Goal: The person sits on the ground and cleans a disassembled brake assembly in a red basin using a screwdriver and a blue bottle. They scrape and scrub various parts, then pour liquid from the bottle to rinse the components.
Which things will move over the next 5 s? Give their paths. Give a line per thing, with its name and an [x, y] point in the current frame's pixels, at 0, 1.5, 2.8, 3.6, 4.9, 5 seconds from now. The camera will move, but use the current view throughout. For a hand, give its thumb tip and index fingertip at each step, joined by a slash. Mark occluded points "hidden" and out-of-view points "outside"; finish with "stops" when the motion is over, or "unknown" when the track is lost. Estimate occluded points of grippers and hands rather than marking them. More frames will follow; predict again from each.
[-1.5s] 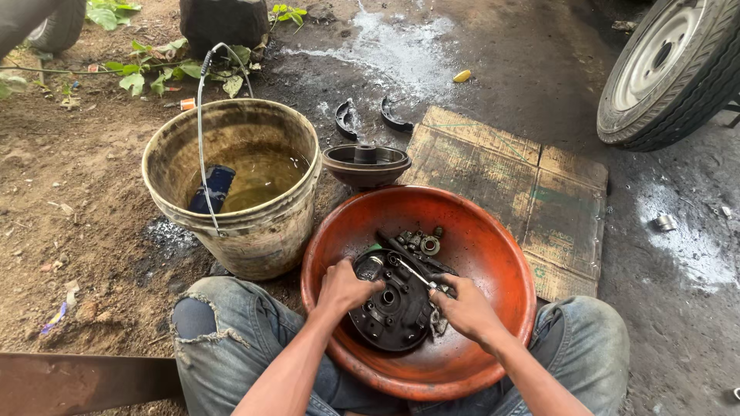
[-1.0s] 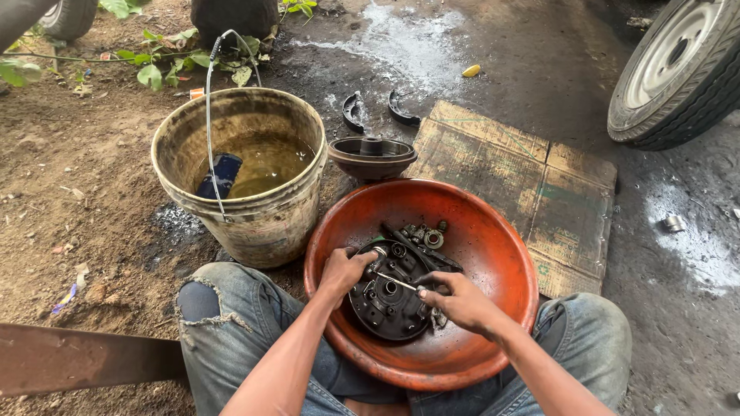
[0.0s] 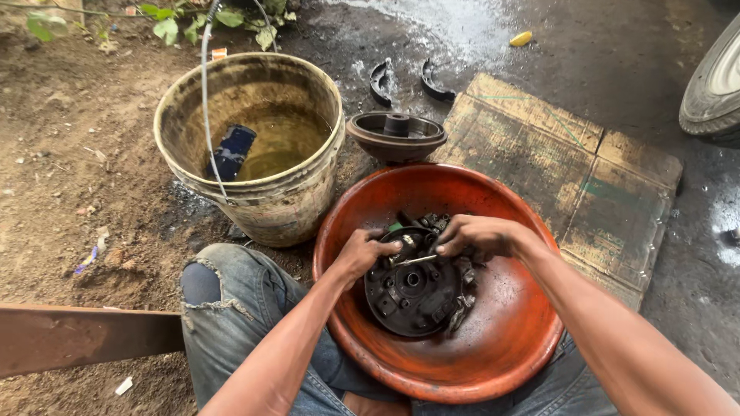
screwdriver: [425, 258] [394, 287] [457, 275] [464, 260] [480, 252] [479, 251]
small black ring cap: hidden hidden hidden [367, 189] [357, 73] [357, 73]
left hand: [398, 247]/[398, 247] [401, 258]/[378, 247] [393, 295]/[376, 273] [402, 203]/[379, 196] [414, 146]/[385, 155] [408, 148]/[398, 155]
right hand: [442, 250]/[442, 258] [395, 299]/[401, 295] [467, 285]/[465, 278] [466, 273]/[470, 260] [478, 262]/[488, 251] [478, 263]/[489, 251]

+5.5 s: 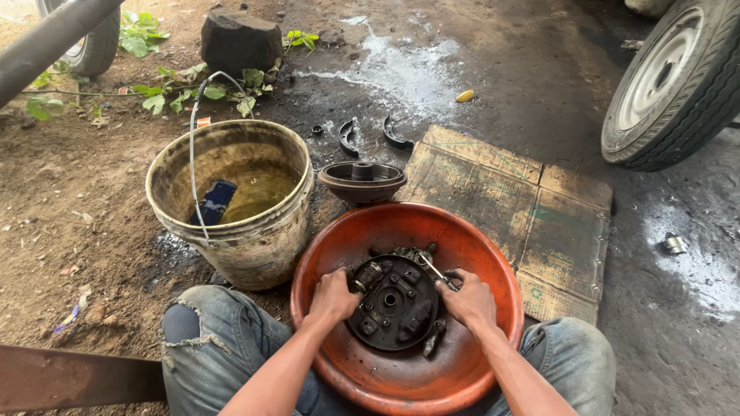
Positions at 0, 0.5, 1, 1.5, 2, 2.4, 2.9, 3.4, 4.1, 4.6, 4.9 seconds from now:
screwdriver: [439, 275] [419, 254] [433, 252] [436, 252] [439, 251] [439, 250] [436, 257] [422, 247] [396, 239] [437, 278] [435, 281]
left hand: [358, 294]/[344, 279] [363, 290]/[354, 269] [380, 265]/[374, 257] [395, 266]/[380, 254] [382, 263]/[378, 258] [392, 253]/[386, 246] [365, 163]/[361, 163] [354, 305]/[337, 286] [361, 296]/[345, 287] [337, 293]/[330, 279] [369, 291]/[348, 276]
right hand: [437, 285]/[448, 274] [429, 269]/[432, 252] [437, 270]/[440, 257] [438, 272]/[443, 259] [437, 272]/[443, 260] [437, 272]/[442, 260] [439, 273]/[444, 263] [429, 257]/[429, 245] [421, 249]/[409, 231] [442, 283]/[451, 273] [441, 291]/[459, 283]

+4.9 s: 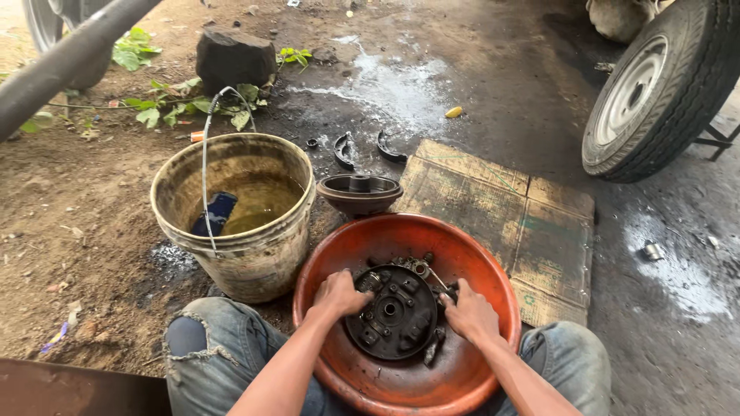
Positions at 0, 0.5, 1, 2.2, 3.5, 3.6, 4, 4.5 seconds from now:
screwdriver: [442, 283] [443, 280] [419, 275] [443, 284] stops
round black brake backing plate: [390, 311] [392, 309] [374, 277] [630, 309] [634, 356] stops
blue plastic bottle: [215, 214] [215, 214] [215, 214] [215, 214] [215, 214] [215, 214] [215, 214] [228, 226]
greasy dark rag: [434, 346] [434, 346] [434, 346] [434, 346] [343, 210] [304, 182] hidden hidden
left hand: [371, 296]/[350, 283] [381, 292]/[360, 282] [366, 277]/[359, 248] [376, 257]/[360, 258] [360, 218]/[356, 211] [318, 187]/[317, 184] [231, 196]/[226, 173] [230, 217]/[232, 215]
right hand: [442, 295]/[458, 287] [442, 293]/[459, 285] [415, 286]/[424, 268] outside/[734, 357] [410, 289]/[412, 277] [406, 288]/[410, 274] [406, 301]/[410, 287] [408, 309]/[412, 299]

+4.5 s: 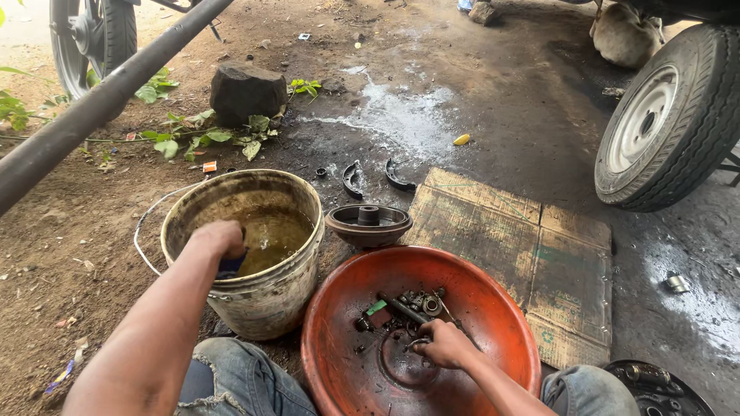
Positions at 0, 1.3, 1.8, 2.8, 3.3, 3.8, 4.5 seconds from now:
blue plastic bottle: [231, 261] [427, 362] [427, 364] [417, 335] [418, 340] [411, 330] [407, 323]
left hand: [233, 251]/[236, 248] [393, 338]/[392, 330] [402, 333]/[387, 328] [368, 303]/[375, 302] [392, 294]/[397, 304] [390, 301]/[397, 305] [401, 308]/[402, 316]
right hand: [416, 350]/[420, 338] [416, 318]/[409, 321] [414, 307]/[399, 320] [418, 352]/[421, 305] [433, 345]/[422, 304] [440, 325]/[411, 288] [412, 304]/[403, 287]

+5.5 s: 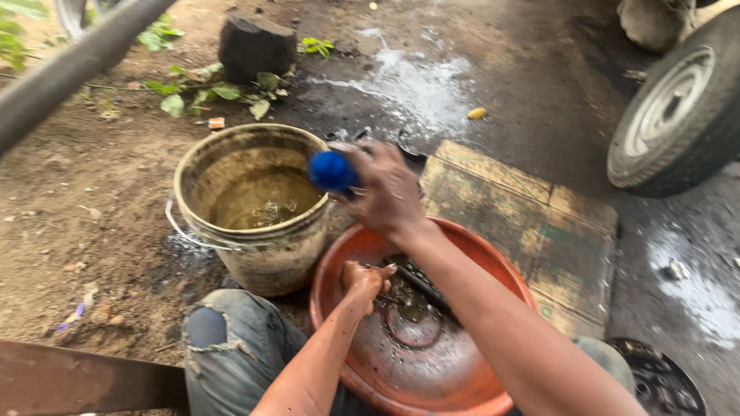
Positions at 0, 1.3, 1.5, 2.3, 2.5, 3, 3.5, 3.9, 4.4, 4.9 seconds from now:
blue plastic bottle: [333, 171] [262, 186] [302, 151] [443, 265] [448, 263] [433, 272] [434, 272] [426, 263] [420, 307] [417, 302]
left hand: [393, 270]/[387, 276] [395, 262]/[382, 275] [383, 256]/[385, 263] [421, 268]/[427, 280] [412, 262]/[405, 261] [436, 298]/[428, 260] [412, 289]/[428, 250] [432, 291]/[423, 253] [423, 329]/[422, 296] [414, 321]/[414, 292]
right hand: [331, 196]/[341, 149] [267, 209]/[271, 168] [298, 179]/[314, 136] [443, 286]/[447, 256] [438, 289]/[448, 253] [423, 290]/[425, 263] [423, 271]/[418, 272] [433, 256]/[434, 271] [453, 298]/[437, 291] [435, 320]/[426, 293]

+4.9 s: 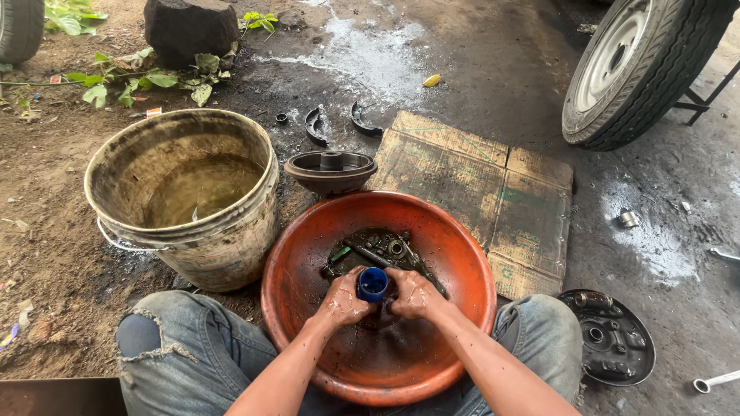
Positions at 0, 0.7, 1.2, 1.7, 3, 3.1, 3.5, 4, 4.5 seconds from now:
small flat metal brake lever: hidden hidden [406, 245] [314, 272] [317, 259] [313, 261] stops
left hand: [372, 303]/[371, 274] [363, 299]/[364, 259] [347, 254]/[345, 249] [298, 245]/[321, 250] [302, 249]/[322, 240] [307, 251]/[317, 247] [311, 252]/[316, 245] [304, 249]/[313, 244] [302, 248]/[311, 244]
right hand: [394, 300]/[384, 273] [409, 277]/[422, 267] [409, 261]/[414, 264] [374, 242]/[372, 228] [322, 292]/[320, 281] [308, 296]/[313, 282] [311, 291]/[322, 293] [309, 281]/[318, 279] [306, 288]/[316, 289]

